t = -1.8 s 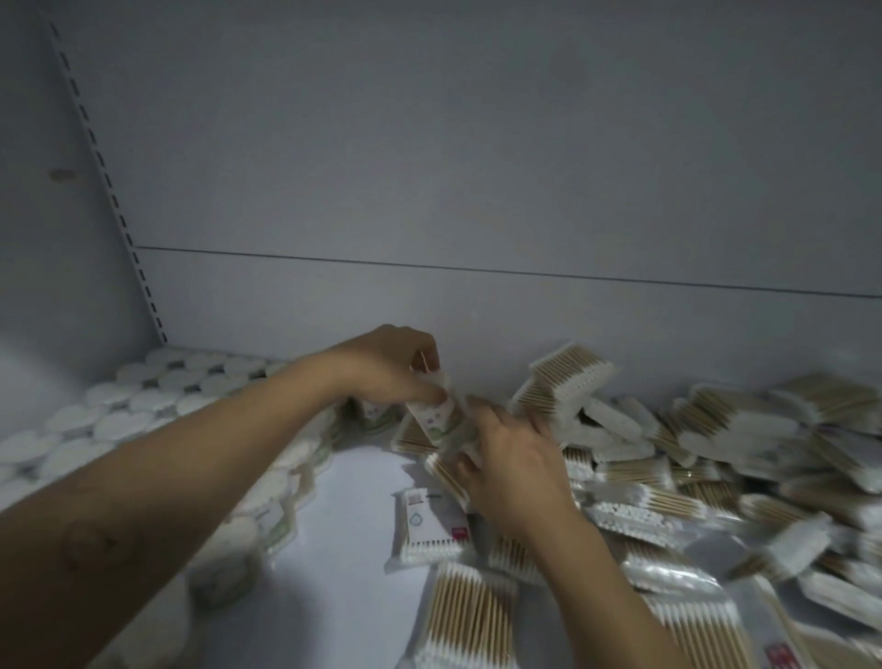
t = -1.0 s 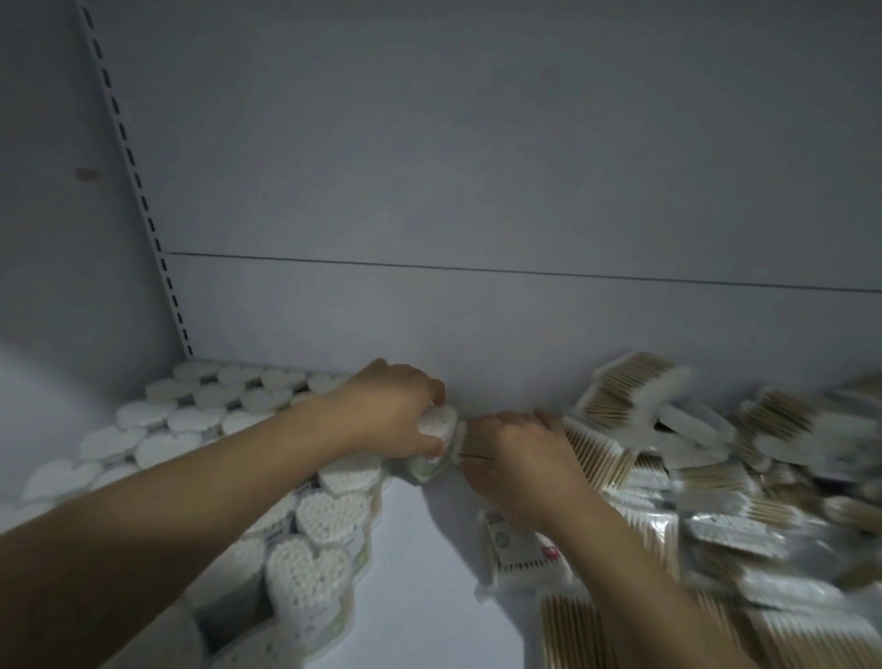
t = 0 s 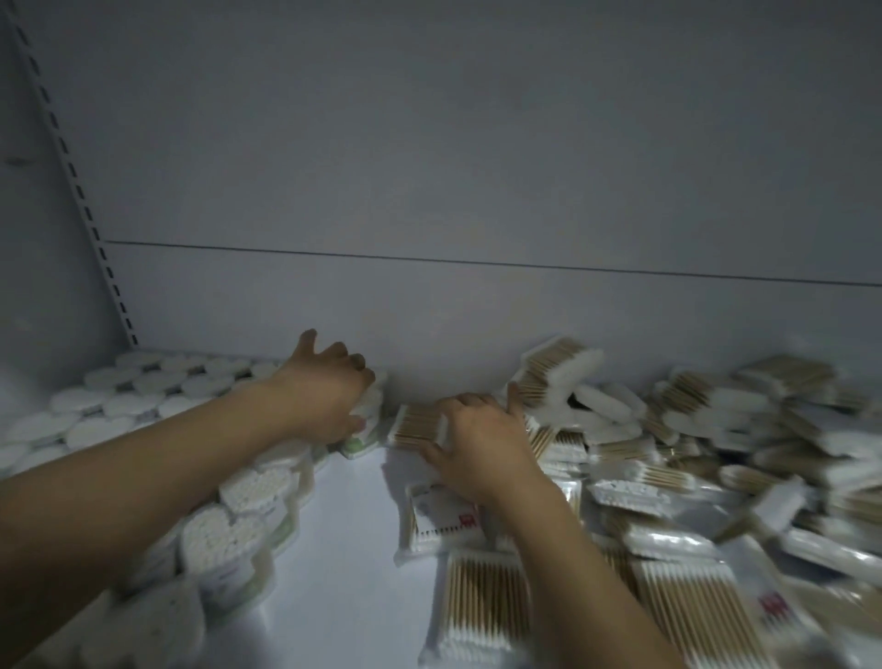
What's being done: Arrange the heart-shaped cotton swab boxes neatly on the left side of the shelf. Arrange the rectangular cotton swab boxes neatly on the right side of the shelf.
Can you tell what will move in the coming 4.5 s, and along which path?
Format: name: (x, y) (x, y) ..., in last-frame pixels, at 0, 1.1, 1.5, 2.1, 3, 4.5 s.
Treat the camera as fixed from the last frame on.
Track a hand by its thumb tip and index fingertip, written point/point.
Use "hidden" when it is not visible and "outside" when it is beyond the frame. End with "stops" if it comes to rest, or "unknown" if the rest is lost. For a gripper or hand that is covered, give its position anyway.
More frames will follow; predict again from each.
rectangular cotton swab pack: (418, 426) (418, 426) (418, 426) (418, 426) (426, 424) (408, 386)
rectangular cotton swab pack: (696, 611) (700, 610) (663, 529) (685, 514) hidden hidden
rectangular cotton swab pack: (766, 593) (766, 593) (772, 496) (769, 481) hidden hidden
left hand: (364, 419)/(363, 379) outside/(763, 592) (683, 574)/(708, 507) (740, 552)/(714, 452) (427, 454)/(428, 461) (394, 400)/(375, 388)
right hand: (416, 436)/(433, 399) outside/(810, 606) (784, 624)/(752, 534) (771, 605)/(756, 457) (451, 418)/(431, 379) (417, 393)/(423, 382)

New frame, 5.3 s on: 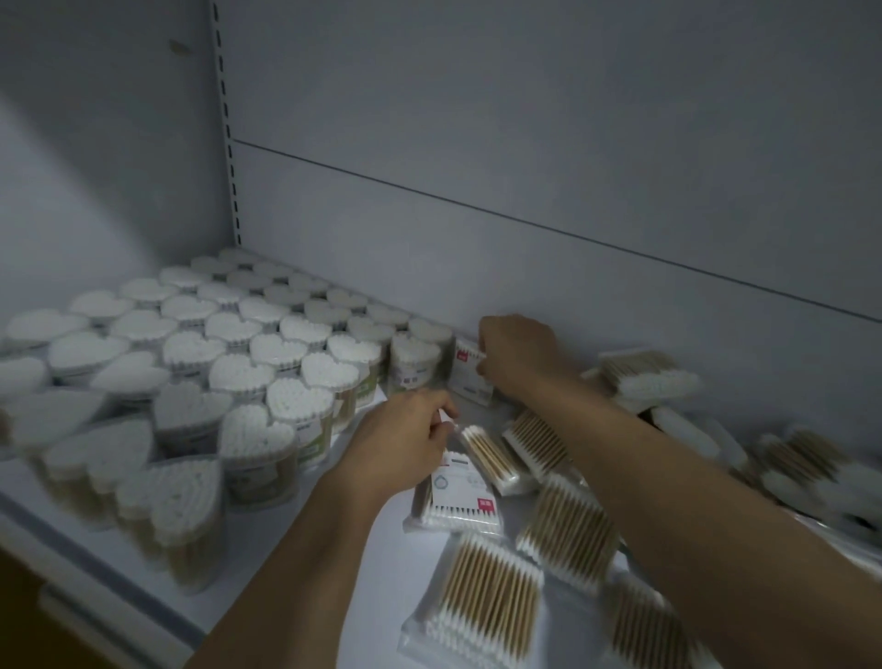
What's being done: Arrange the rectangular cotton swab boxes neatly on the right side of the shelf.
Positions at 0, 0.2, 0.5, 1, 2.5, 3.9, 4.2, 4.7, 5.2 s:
rectangular cotton swab pack: (496, 459) (496, 459) (496, 459) (503, 472) (499, 416) (461, 367) (461, 367) (461, 367) hidden
rectangular cotton swab pack: (537, 441) (537, 441) (537, 441) hidden hidden (504, 444) (489, 444) (503, 382) (476, 381)
left hand: (450, 418)/(459, 409) (449, 422)/(469, 402) (453, 421)/(489, 404) (458, 430)/(476, 438) (478, 378)/(460, 360) (480, 444)/(467, 423) (473, 439)/(479, 413) (485, 406)/(457, 358) (451, 376)/(456, 354)
right hand: (483, 353)/(486, 335) (481, 350)/(487, 335) (493, 356)/(492, 317) (482, 492)/(492, 438) (482, 384)/(476, 355) (515, 432)/(501, 399) (499, 485)/(483, 427) (525, 366)/(513, 363) (499, 392)/(499, 321)

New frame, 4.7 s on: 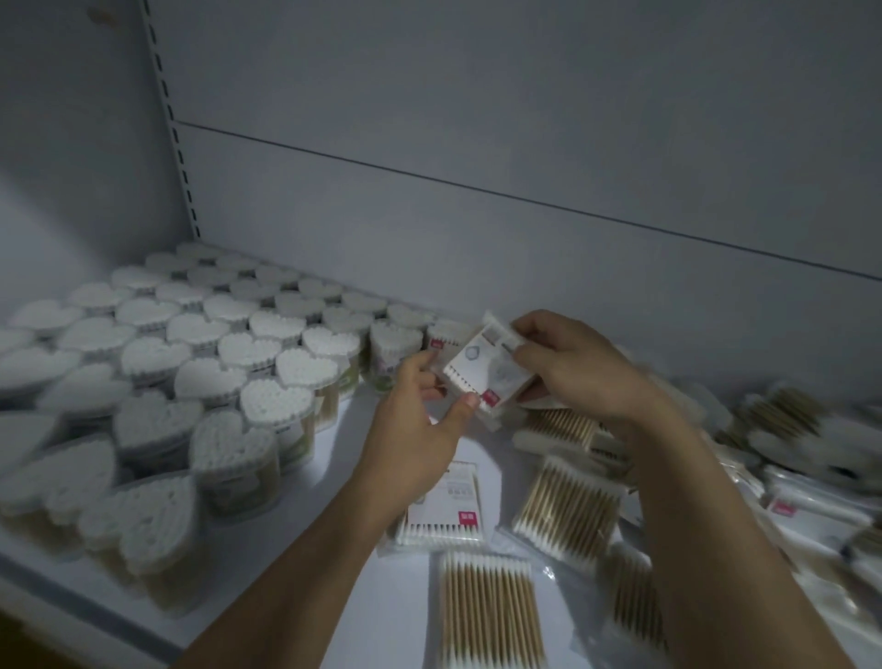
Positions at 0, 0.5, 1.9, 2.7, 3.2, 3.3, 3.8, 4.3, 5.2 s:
rectangular cotton swab pack: (489, 364) (461, 366) (447, 368) hidden hidden hidden hidden hidden hidden
rectangular cotton swab pack: (442, 506) (442, 506) (441, 502) (473, 356) (437, 370) (438, 367) (452, 391) (435, 378) (440, 380)
rectangular cotton swab pack: (491, 612) (491, 612) (491, 612) (491, 612) (491, 612) (491, 612) (491, 612) (491, 612) (437, 462)
left hand: (472, 390)/(440, 343) (435, 363)/(438, 340) (424, 407)/(437, 394) (442, 372)/(426, 354) (401, 348)/(395, 315) (404, 352)/(400, 317) (408, 404)/(411, 392) (430, 427)/(442, 412) (445, 422)/(437, 404)
right hand: (510, 347)/(498, 344) (486, 376)/(480, 302) (457, 505)/(453, 426) (495, 345)/(502, 303) (445, 387)/(494, 392) (449, 372)/(478, 348) (476, 366)/(471, 343) (463, 366)/(460, 348) (468, 404)/(465, 380)

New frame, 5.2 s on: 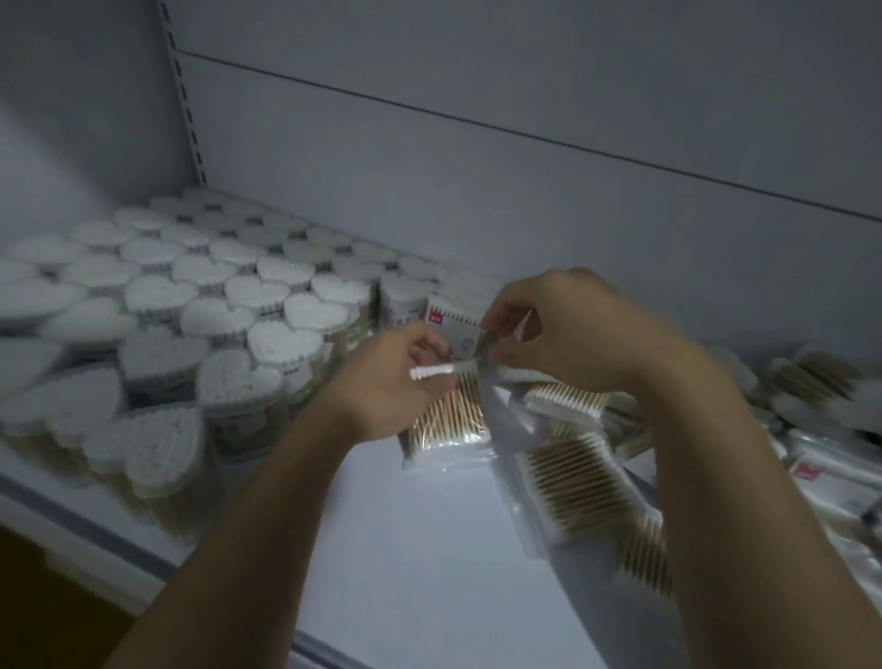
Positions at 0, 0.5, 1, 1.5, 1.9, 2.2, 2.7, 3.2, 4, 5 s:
rectangular cotton swab pack: (448, 411) (452, 316) (446, 331) (448, 328) (446, 329) (460, 346) (460, 346) (460, 346) hidden hidden
rectangular cotton swab pack: (575, 487) (575, 487) (575, 487) (575, 487) (575, 487) (581, 486) (517, 450) (533, 427) (450, 349) (454, 348)
left hand: (457, 372)/(450, 354) (395, 283)/(441, 318) (425, 349)/(413, 363) (456, 378)/(444, 338) (516, 393)/(506, 372) (623, 572)/(594, 449) (560, 482)/(543, 447) (560, 463)/(506, 408) (424, 408)/(422, 366) (475, 400)/(478, 376)
right hand: (483, 352)/(480, 328) (458, 304)/(460, 258) (445, 301)/(461, 289) (455, 330)/(483, 325) (536, 349)/(537, 301) (600, 431)/(586, 396) (582, 457)/(549, 452) (586, 461)/(585, 424) (460, 329)/(479, 316) (543, 358)/(537, 300)

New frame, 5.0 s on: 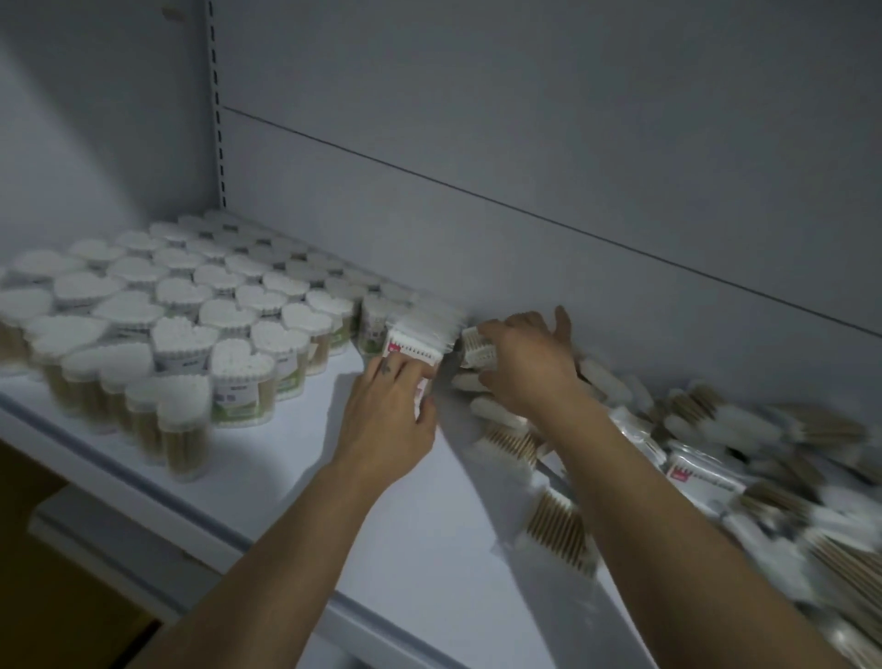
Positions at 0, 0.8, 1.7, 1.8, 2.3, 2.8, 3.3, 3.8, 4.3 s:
rectangular cotton swab pack: (481, 346) (444, 382) (410, 371) (407, 370) (402, 377) (402, 362) (399, 369) (397, 384) hidden
rectangular cotton swab pack: hidden hidden (499, 354) (499, 354) (466, 356) (481, 356) (472, 375) (458, 334) (381, 357)
left hand: (423, 394)/(428, 377) (412, 390)/(400, 342) (381, 415)/(386, 392) (374, 416)/(382, 390) (385, 425)/(398, 384) (412, 421)/(424, 390) (407, 424)/(419, 396) (417, 385)/(419, 362) (372, 395)/(315, 331)
right hand: (483, 367)/(482, 322) (465, 344)/(470, 350) (418, 379)/(420, 356) (413, 378)/(417, 356) (460, 375)/(475, 325) (495, 395)/(493, 359) (491, 402)/(481, 366) (504, 331)/(504, 324) (401, 378)/(409, 328)

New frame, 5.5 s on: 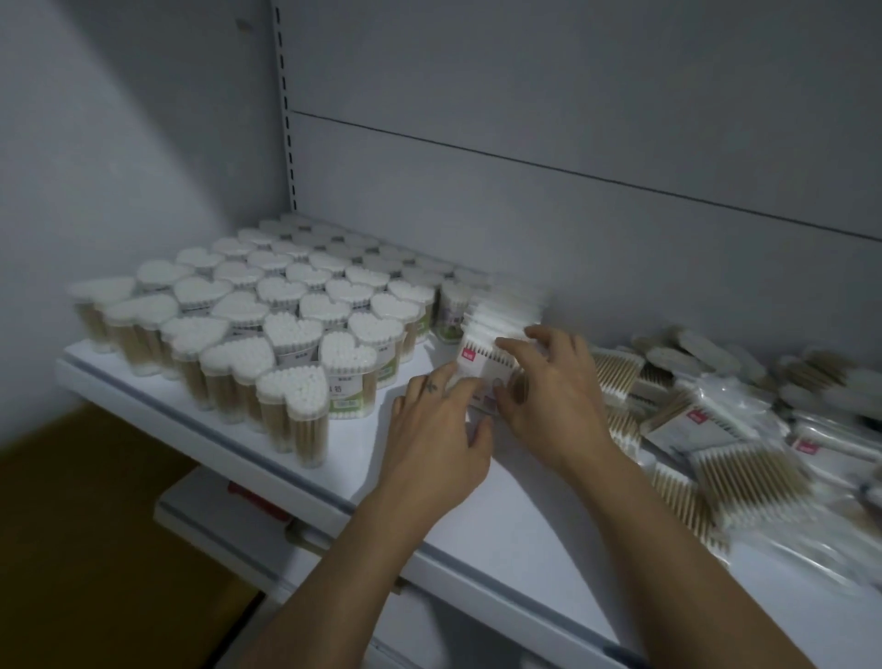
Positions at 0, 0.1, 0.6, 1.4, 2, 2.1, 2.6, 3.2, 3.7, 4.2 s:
rectangular cotton swab pack: (487, 372) (484, 366) (488, 363) (490, 367) hidden hidden hidden (470, 355) hidden hidden
rectangular cotton swab pack: (549, 390) (549, 390) (549, 390) (551, 388) (551, 387) (551, 390) (573, 371) (499, 393) (475, 385) (483, 388)
left hand: (484, 412)/(484, 375) (466, 405)/(469, 380) (322, 413)/(314, 377) (414, 402)/(403, 359) (545, 378)/(546, 359) (522, 368)/(529, 350) (546, 384)/(536, 351) (485, 402)/(465, 348) (470, 409)/(449, 388) (482, 419)/(469, 394)
right hand: (501, 392)/(504, 341) (493, 390)/(495, 328) (367, 377)/(353, 333) (471, 363)/(463, 307) (561, 418)/(549, 379) (563, 412)/(549, 377) (607, 344)/(605, 373) (527, 381)/(543, 374) (499, 393)/(507, 364) (542, 382)/(545, 338)

